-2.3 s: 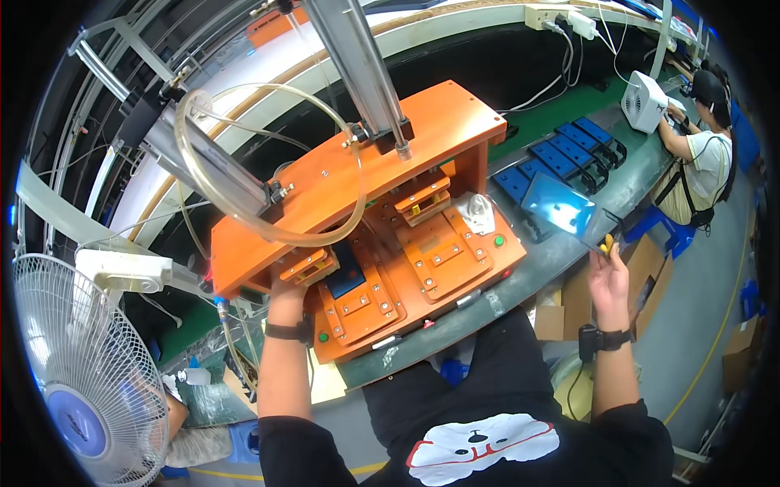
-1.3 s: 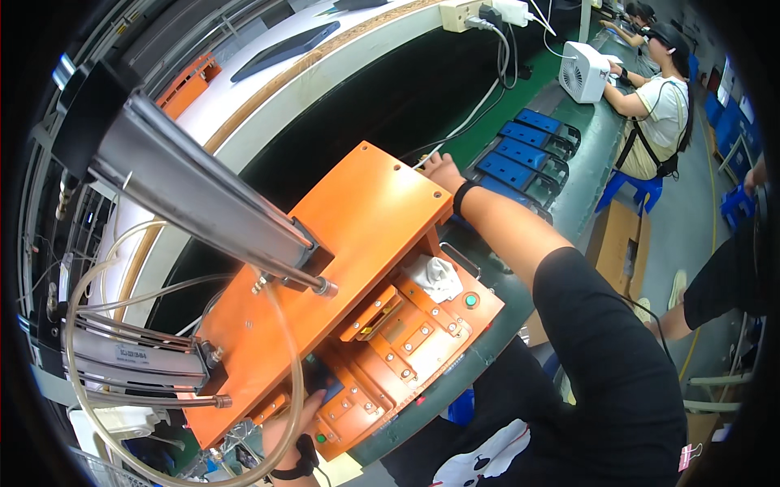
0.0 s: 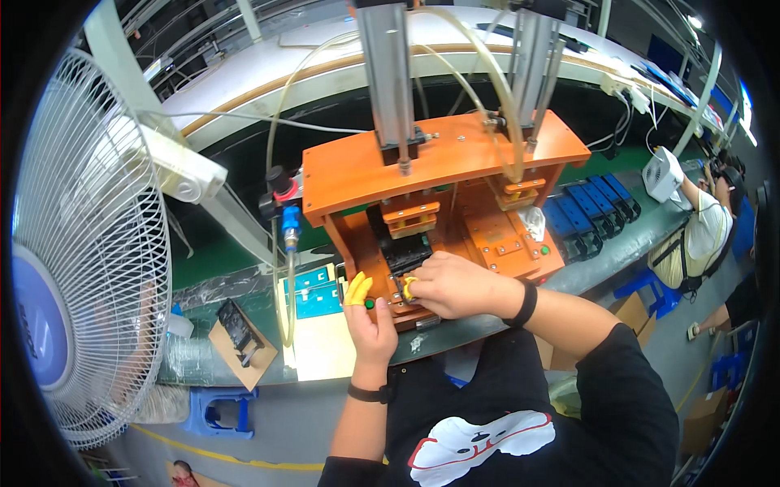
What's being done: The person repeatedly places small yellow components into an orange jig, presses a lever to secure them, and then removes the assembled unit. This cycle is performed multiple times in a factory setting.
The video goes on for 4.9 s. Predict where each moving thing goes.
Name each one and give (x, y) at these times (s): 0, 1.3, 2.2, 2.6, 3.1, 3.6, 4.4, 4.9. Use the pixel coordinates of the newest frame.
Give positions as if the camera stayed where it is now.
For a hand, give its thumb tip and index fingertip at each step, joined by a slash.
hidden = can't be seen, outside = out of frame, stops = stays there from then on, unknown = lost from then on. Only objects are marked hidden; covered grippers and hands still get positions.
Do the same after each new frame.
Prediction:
black plastic bracket: (403, 250) (419, 256) (419, 256) (419, 256) (419, 256) (419, 256) (535, 279) (549, 202)
pale yellow backing sheet: (324, 341) (315, 340) (349, 376) (403, 388) (566, 362) (561, 411) hidden hidden
blue adhesive film: (317, 301) (317, 301) (333, 351) (379, 360) (445, 345) (481, 366) (393, 299) (393, 264)
left hand: (381, 300)/(369, 283) (358, 329)/(343, 306) (389, 410)/(384, 400) (377, 376)/(367, 364) (405, 338)/(421, 336) (443, 361)/(444, 349) (361, 271)/(360, 254) (363, 246)/(353, 237)
right hand: (420, 304)/(420, 297) (393, 390)/(389, 380) (359, 360)/(357, 361) (400, 384)/(401, 376) (582, 373)/(583, 367) (570, 361)/(574, 355) (582, 258)/(575, 249) (571, 201)/(568, 201)

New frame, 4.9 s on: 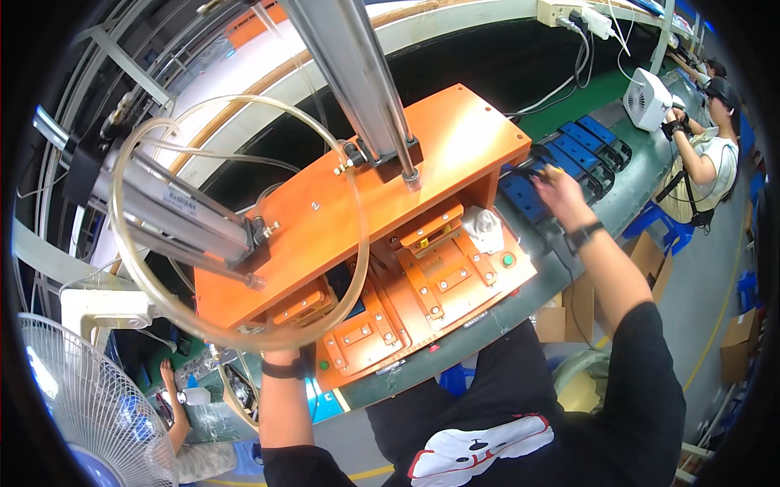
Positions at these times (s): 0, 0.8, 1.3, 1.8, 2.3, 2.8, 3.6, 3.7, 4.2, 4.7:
black plastic bracket: hidden hidden (580, 212) (351, 333) (349, 309) (356, 317) stops
blue adhesive film: (315, 404) (315, 404) (315, 404) (315, 404) (315, 404) (315, 404) (329, 403) (330, 404) (329, 406) (240, 390)
left hand: (314, 296)/(304, 287) (318, 312)/(307, 316) (334, 353)/(317, 322) (353, 394)/(341, 380) (342, 407)/(332, 397) (355, 375)/(332, 356) (365, 405)/(341, 394) (366, 407)/(344, 397) (357, 409)/(345, 405) (222, 400)/(218, 397)
right hand: (547, 165)/(543, 166) (496, 139)/(494, 138) (604, 232)/(595, 227) (394, 397)/(393, 392) (369, 366)/(359, 339) (377, 446)/(368, 439) (380, 407)/(367, 399) (382, 406)/(371, 400) (380, 409)/(371, 402) (369, 418)/(360, 405)

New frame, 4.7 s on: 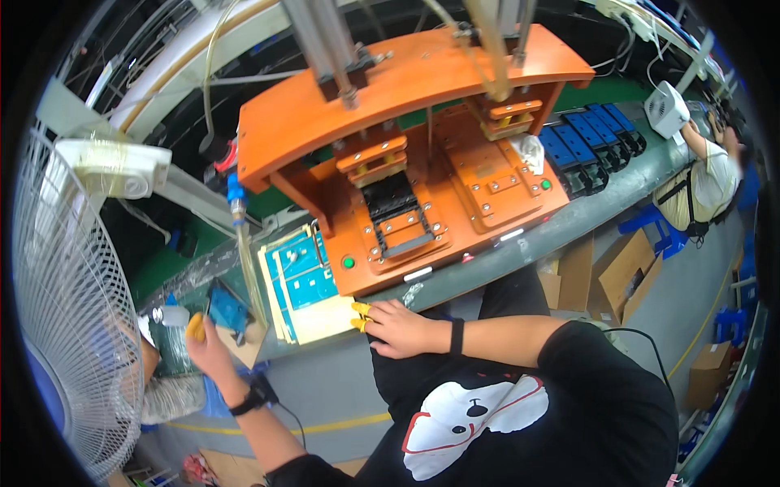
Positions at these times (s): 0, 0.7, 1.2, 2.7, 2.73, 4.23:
black plastic bracket: (395, 207) (450, 217) (564, 134) hidden hidden hidden
black plastic bracket: (229, 312) (229, 312) (229, 312) (226, 318) (232, 320) (392, 214)
blue adhesive film: (228, 308) (394, 258) (371, 203) (389, 188) (389, 188) hidden
left hand: (206, 319)/(201, 315) (356, 233)/(349, 212) (345, 178)/(338, 165) (238, 339)/(227, 330) (241, 344)/(230, 335) (383, 282)/(349, 234)
right hand: (375, 346)/(367, 329) (514, 209)/(516, 194) (599, 151)/(594, 152) (569, 209)/(564, 206) (567, 215)/(562, 211) (498, 326)/(500, 311)

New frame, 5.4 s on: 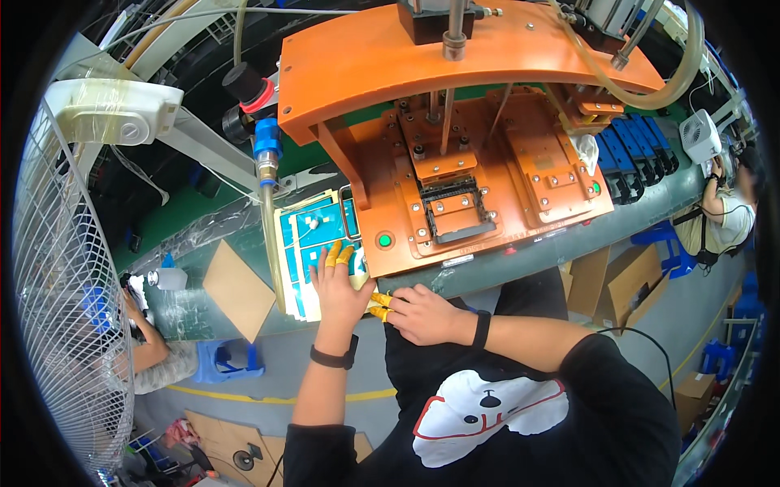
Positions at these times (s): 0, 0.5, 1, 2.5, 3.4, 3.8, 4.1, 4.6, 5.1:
black plastic bracket: (452, 202) (452, 202) (452, 202) (578, 118) hidden hidden hidden hidden hidden
black plastic bracket with blue film: (608, 161) (608, 161) (608, 161) (608, 161) (608, 161) (608, 161) (579, 133) (523, 75) (505, 74)
black plastic bracket with blue film: (623, 155) (623, 155) (623, 155) (623, 155) (623, 155) (618, 154) (619, 128) (571, 68) (586, 74)
black plastic bracket with blue film: (635, 145) (635, 145) (635, 145) (635, 145) (635, 145) (635, 145) (625, 116) (561, 64) (555, 71)
blue adhesive film: (329, 259) (320, 264) (236, 312) (429, 171) (457, 160) stops
left hand: (368, 274)/(350, 257) (314, 250)/(307, 249) (222, 314)/(220, 307) (380, 145)/(375, 126) (378, 166)/(372, 154) (351, 229)/(334, 203) (363, 227)/(349, 200) (363, 243)/(350, 225) (380, 232)/(360, 208)
right hand: (400, 327)/(394, 318) (401, 325)/(390, 315) (428, 323)/(420, 306) (586, 107)/(578, 105) (604, 190)/(629, 171) (606, 186)/(621, 167) (604, 159)/(620, 141) (530, 94)/(548, 78) (555, 93)/(558, 80)

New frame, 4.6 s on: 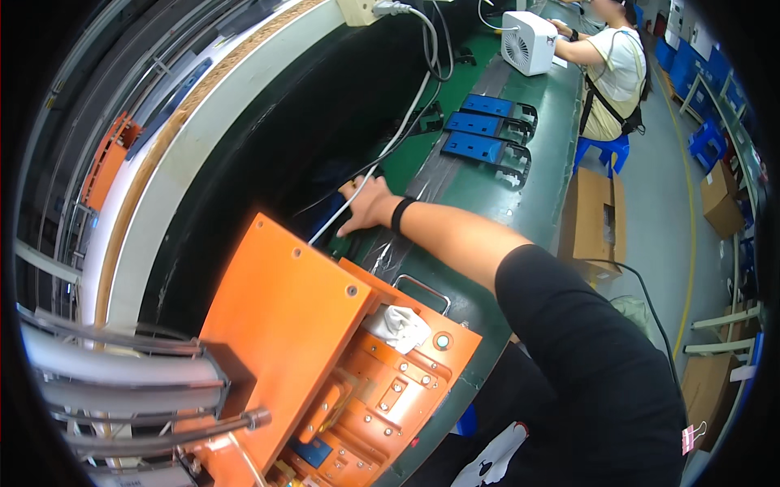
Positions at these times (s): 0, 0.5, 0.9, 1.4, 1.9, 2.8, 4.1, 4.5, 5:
black plastic bracket: (422, 121) (422, 121) (422, 121) (422, 121) (410, 136) (509, 481) (320, 464) stops
black plastic bracket with blue film: (324, 219) (310, 240) hidden hidden hidden hidden hidden hidden hidden
black plastic bracket with blue film: (338, 195) (347, 197) (351, 179) (351, 179) (351, 179) hidden hidden hidden hidden
black plastic bracket with blue film: (341, 170) (346, 179) (355, 163) (361, 160) (358, 171) hidden hidden hidden hidden
blue adhesive film: outside outside outside outside outside outside (302, 477) outside outside
left hand: outside/(306, 484) outside/(301, 475) outside/(300, 477) outside/(299, 480) outside/(300, 480) outside/(306, 481) outside outside outside
right hand: (344, 234)/(348, 190) (364, 200)/(357, 182) (379, 180)/(376, 167) (379, 174)/(384, 151) (423, 159)/(408, 137) (594, 408)/(603, 364) outside outside outside

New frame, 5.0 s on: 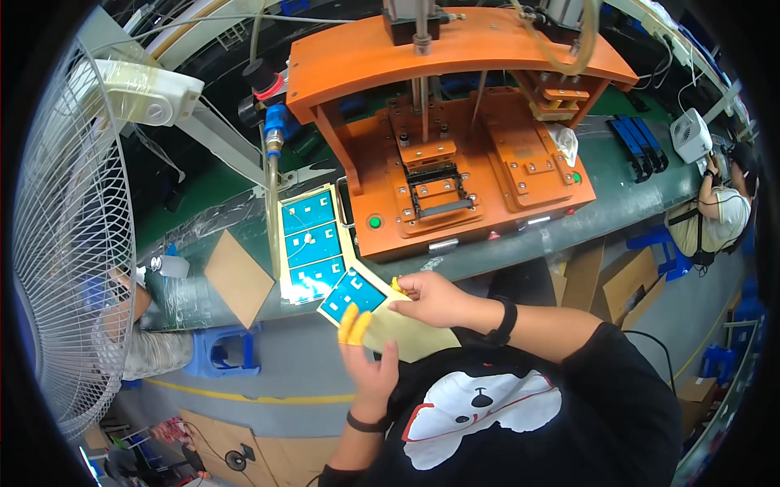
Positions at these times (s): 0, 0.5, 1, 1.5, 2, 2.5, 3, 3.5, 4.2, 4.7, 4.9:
black plastic bracket: (435, 183) (435, 183) (435, 183) (434, 152) (592, 215) (617, 179) hidden hidden hidden hidden hidden
black plastic bracket: hidden hidden hidden (649, 92) (649, 92) (649, 92) (649, 92) (649, 92) (618, 72) hidden (633, 192)
pale yellow backing sheet: (392, 320) (554, 273) (563, 374) hidden hidden hidden hidden hidden hidden hidden hidden
blue adhesive film: (353, 297) (413, 305) (505, 309) (452, 297) (423, 196) (406, 155) (415, 176) (429, 159) stops
left hand: (393, 333)/(374, 315) (370, 301)/(386, 278) (455, 297)/(457, 276) (429, 302)/(428, 283) (385, 158)/(384, 137) (374, 138)/(374, 120) (394, 148)/(394, 131) (392, 216)/(378, 189) (402, 233)/(377, 201) (395, 226)/(370, 190) (395, 217)/(370, 185)
right hand: (390, 306)/(392, 307) (578, 270)/(573, 266) (581, 374)/(592, 374) (444, 228)/(444, 209) (659, 225)/(650, 218) (639, 224)/(634, 219) (556, 121)/(552, 127) (618, 155)/(630, 149) (583, 110)/(581, 107) (664, 181)/(657, 184) (615, 287)/(620, 279)

